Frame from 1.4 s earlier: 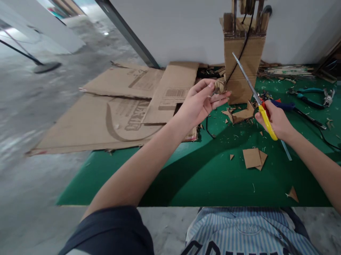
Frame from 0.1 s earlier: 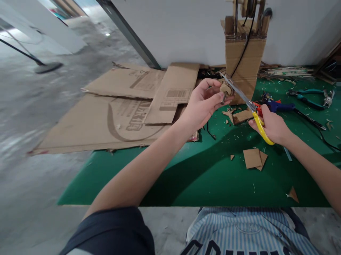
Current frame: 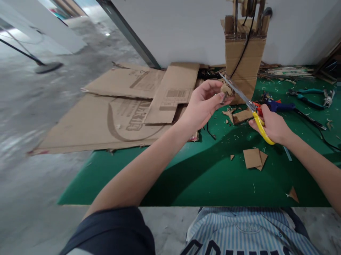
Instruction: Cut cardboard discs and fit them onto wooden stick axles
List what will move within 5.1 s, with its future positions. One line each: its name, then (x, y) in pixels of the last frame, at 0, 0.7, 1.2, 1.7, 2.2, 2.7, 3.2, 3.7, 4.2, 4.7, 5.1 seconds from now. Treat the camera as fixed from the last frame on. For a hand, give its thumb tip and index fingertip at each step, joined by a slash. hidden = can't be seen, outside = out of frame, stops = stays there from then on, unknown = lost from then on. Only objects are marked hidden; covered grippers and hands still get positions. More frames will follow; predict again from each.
red and yellow handled scissors: (251, 106) (249, 108) (250, 109) (249, 109) (249, 108) (266, 97) (268, 96) (268, 92) (264, 99) (268, 93) (253, 108)
stack of small cardboard discs: (226, 90) (225, 92) (224, 92) (223, 92) (224, 93) (219, 113) stops
small cardboard square: (252, 158) (252, 158) (252, 158) (252, 158) (252, 158) (252, 158) (252, 158) (244, 123) (236, 104) (246, 117) (244, 118)
small cardboard square: (261, 161) (261, 161) (261, 161) (261, 161) (261, 161) (261, 161) (261, 161) (252, 127) (248, 126) stops
left hand: (227, 95)/(220, 88) (227, 96)/(222, 91) (225, 96)/(221, 90) (224, 95)/(221, 89) (224, 96)/(221, 90) (216, 116)/(223, 114) (245, 136)/(249, 128) (244, 131)/(244, 124) (233, 106)/(232, 99) (243, 119)/(241, 116) (218, 115)/(218, 111)
right hand: (245, 122)/(258, 118) (244, 122)/(257, 119) (244, 122)/(257, 119) (244, 123)/(256, 119) (243, 122)/(257, 118) (255, 113)/(262, 116) (259, 110)/(257, 114) (255, 105)/(256, 118) (254, 111)/(253, 118) (258, 105)/(254, 116) (251, 128)/(265, 128)

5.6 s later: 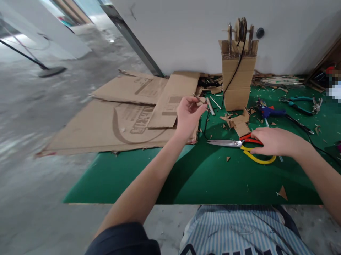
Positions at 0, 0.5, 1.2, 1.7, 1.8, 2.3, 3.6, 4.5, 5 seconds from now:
stack of small cardboard discs: (201, 101) (229, 114) (240, 117) (250, 123) (250, 123) (250, 122) (249, 118) (251, 118) (231, 131)
long wooden stick: hidden hidden hidden hidden hidden (183, 76) (202, 103) (204, 104) (211, 108)
left hand: (206, 107)/(198, 103) (222, 113)/(218, 110) (203, 109)/(203, 97) unknown
right hand: (249, 150)/(257, 145) (229, 120)/(231, 110) (247, 121)/(246, 123) (255, 124)/(254, 124) (255, 124)/(253, 124) (254, 124)/(252, 124) (248, 123)/(250, 118) (253, 122)/(250, 118) (234, 128)/(230, 132)

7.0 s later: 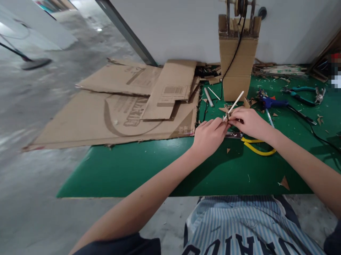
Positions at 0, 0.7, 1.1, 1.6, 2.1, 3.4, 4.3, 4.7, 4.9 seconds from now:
long wooden stick: (233, 106) (233, 106) (234, 106) (233, 114) (227, 110) (211, 100) (210, 94) (213, 95) (213, 96)
long metal nail: hidden hidden hidden hidden hidden (202, 107) (202, 110) (205, 114) (206, 115)
left hand: (228, 125)/(224, 127) (226, 126)/(226, 127) (225, 127)/(227, 129) (226, 130)/(225, 133) (226, 125)/(225, 125) (217, 114)/(215, 115) (217, 116)/(216, 117) stops
right hand: (230, 120)/(228, 126) (233, 121)/(231, 127) (233, 122)/(232, 127) (232, 126)/(232, 131) (233, 122)/(229, 124) (231, 128)/(230, 126) (223, 120)/(219, 111) (222, 121)/(216, 110) (220, 122)/(214, 113)

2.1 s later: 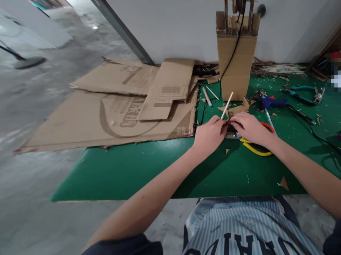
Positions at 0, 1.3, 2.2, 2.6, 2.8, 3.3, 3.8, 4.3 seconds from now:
stack of small cardboard discs: (227, 123) (222, 122) (221, 114) (221, 115) (222, 116) (226, 105) (232, 92) (241, 73)
long wooden stick: (225, 110) (209, 100) (208, 94) (211, 95) (211, 96) (204, 104) (214, 104) (231, 97)
long metal nail: hidden (200, 107) (200, 110) (203, 115) (204, 115) (221, 87) (234, 67) (255, 36)
left hand: (225, 125)/(224, 125) (215, 114)/(213, 115) (216, 116)/(214, 117) (216, 117)/(215, 118) (217, 118)/(216, 118) (210, 119)/(213, 102) (218, 105)/(216, 113) (231, 102)/(226, 116)
right hand: (232, 122)/(227, 124) (229, 128)/(229, 126) (222, 120)/(217, 111) (220, 121)/(214, 110) (219, 122)/(212, 113) (220, 105)/(223, 102) unknown

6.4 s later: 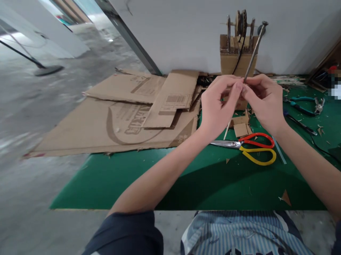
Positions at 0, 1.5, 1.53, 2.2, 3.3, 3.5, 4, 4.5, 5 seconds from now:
stack of small cardboard discs: (240, 86) (235, 86) (235, 86) (235, 89) (233, 92) (229, 92) (229, 93) stops
long metal nail: (255, 52) (256, 57) (256, 57) (255, 58) (260, 61) (256, 62) (260, 69) (260, 69) (260, 74)
left hand: (239, 83)/(244, 87) (233, 92)/(235, 85) (232, 92)/(235, 86) (234, 96)/(237, 98) (234, 100)/(237, 92) (230, 97)/(235, 92) (233, 97)/(235, 92) (234, 98)/(236, 94) (233, 99)/(234, 93)
right hand: (234, 86)/(241, 87) (233, 92)/(233, 84) (234, 91)/(232, 84) (238, 84)/(234, 87) (240, 82)/(236, 84) (236, 85)/(235, 86) (233, 88)/(234, 85) (231, 90)/(236, 87) (231, 91)/(235, 89)

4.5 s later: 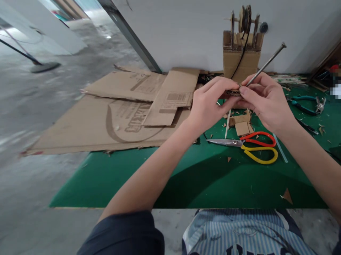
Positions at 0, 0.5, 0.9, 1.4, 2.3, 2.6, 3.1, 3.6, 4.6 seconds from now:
stack of small cardboard discs: (233, 92) (232, 93) (235, 94) (242, 97) (241, 97) (242, 98) (237, 99) (236, 99) (240, 96)
long metal nail: (265, 66) (264, 71) (269, 67) (273, 60) (274, 63) (276, 63) (283, 62) (249, 105) hidden
left hand: (237, 96)/(239, 91) (236, 97)/(237, 91) (238, 101)/(240, 90) (238, 102)/(245, 98) (248, 112)/(237, 86) (251, 111)/(240, 90) (236, 90)/(243, 96) (238, 90)/(242, 95) (246, 99)/(244, 96)
right hand: (235, 87)/(239, 84) (236, 88)/(238, 86) (251, 76)/(242, 83) (242, 79)/(244, 91) (238, 85)/(243, 96) (237, 85)/(244, 96) (259, 73)/(253, 77) (244, 109)/(240, 112) (241, 100)/(236, 90)

